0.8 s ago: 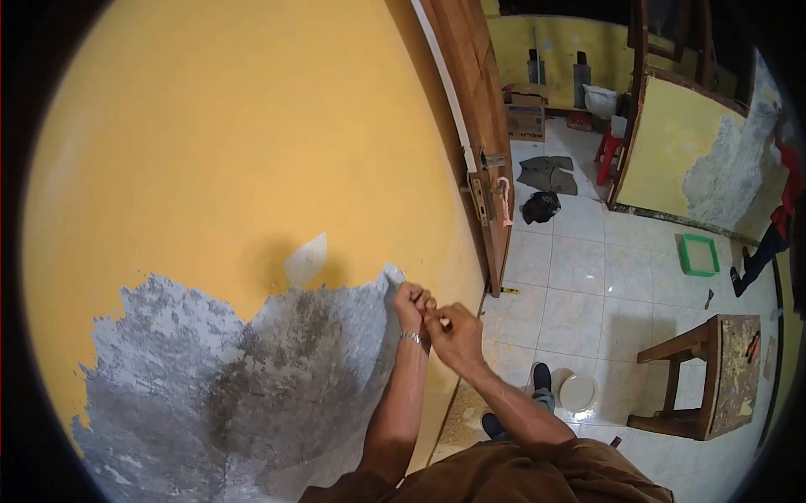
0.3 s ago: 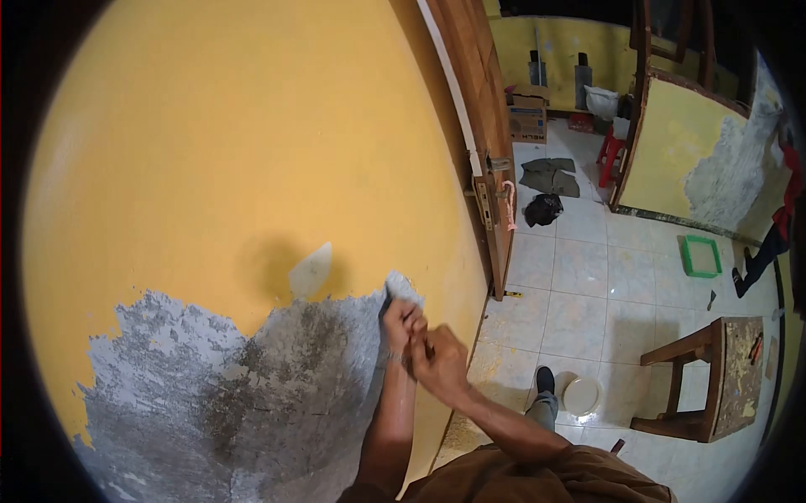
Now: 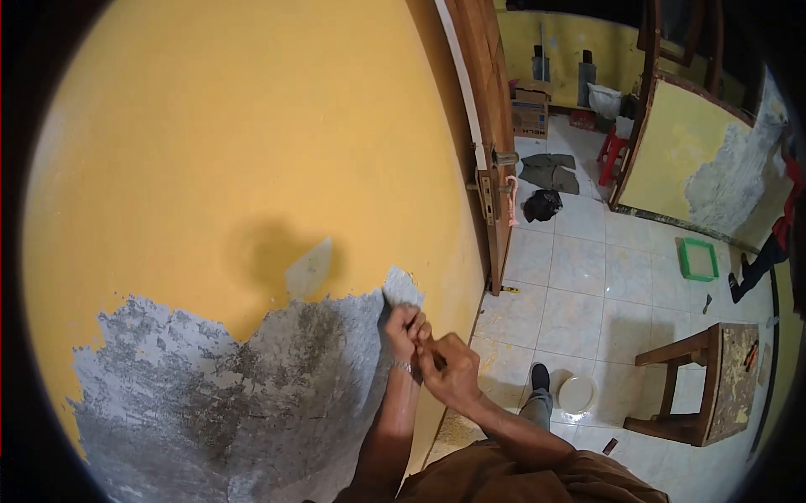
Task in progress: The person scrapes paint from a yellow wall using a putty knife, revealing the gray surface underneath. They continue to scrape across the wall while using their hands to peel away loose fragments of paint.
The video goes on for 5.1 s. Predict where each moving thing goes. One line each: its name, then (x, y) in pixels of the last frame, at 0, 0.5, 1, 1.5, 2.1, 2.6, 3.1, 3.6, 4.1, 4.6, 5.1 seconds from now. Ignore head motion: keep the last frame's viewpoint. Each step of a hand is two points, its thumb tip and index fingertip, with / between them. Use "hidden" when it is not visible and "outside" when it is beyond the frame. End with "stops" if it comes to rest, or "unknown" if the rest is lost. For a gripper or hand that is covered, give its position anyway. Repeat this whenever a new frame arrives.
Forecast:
putty knife with wooden handle: (404, 316) (399, 310) (400, 308) (412, 301) (422, 277) (442, 290) (398, 338) (395, 316) (393, 320) (386, 327) (385, 318)
left hand: (411, 303)/(405, 317) (410, 304)/(407, 302) (410, 300)/(406, 302) (411, 288)/(409, 302) (431, 270)/(431, 278) (412, 418)/(416, 415) (398, 373)/(413, 364) (402, 309)/(404, 299) (396, 303)/(397, 308) (392, 310)/(392, 325) (395, 306)/(395, 322)
right hand: (430, 343)/(430, 339) (432, 345)/(432, 337) (430, 342)/(431, 334) (436, 329)/(435, 325) (447, 307)/(451, 311) (448, 301)/(453, 305) (421, 365)/(417, 342) (426, 354)/(422, 342) (423, 363)/(420, 341) (410, 365)/(409, 355) (410, 359)/(410, 349)

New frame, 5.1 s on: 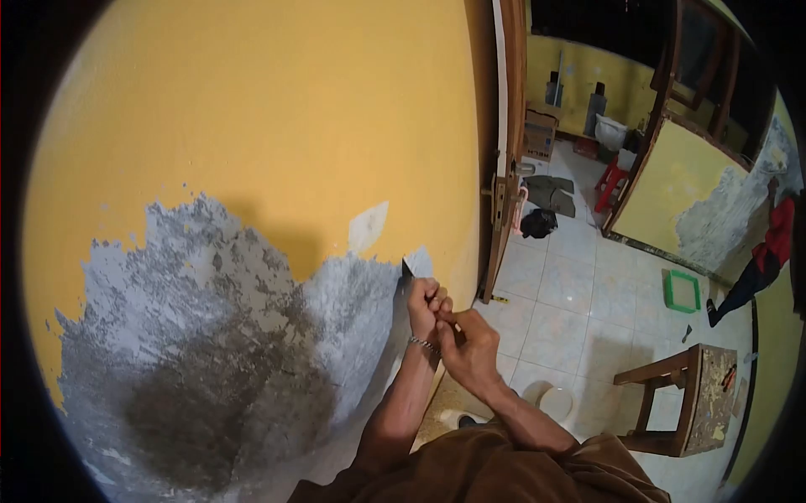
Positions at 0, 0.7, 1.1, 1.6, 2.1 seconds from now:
putty knife with wooden handle: (421, 288) (425, 284) (421, 287) (421, 291) (407, 301)
left hand: (427, 279)/(426, 295) (431, 273)/(430, 287) (423, 274)/(423, 291) (422, 277)/(423, 289) (410, 287)/(419, 285)
right hand: (444, 327)/(445, 318) (453, 320)/(452, 309) (449, 325)/(448, 312) (441, 338)/(443, 322) (435, 343)/(437, 332)

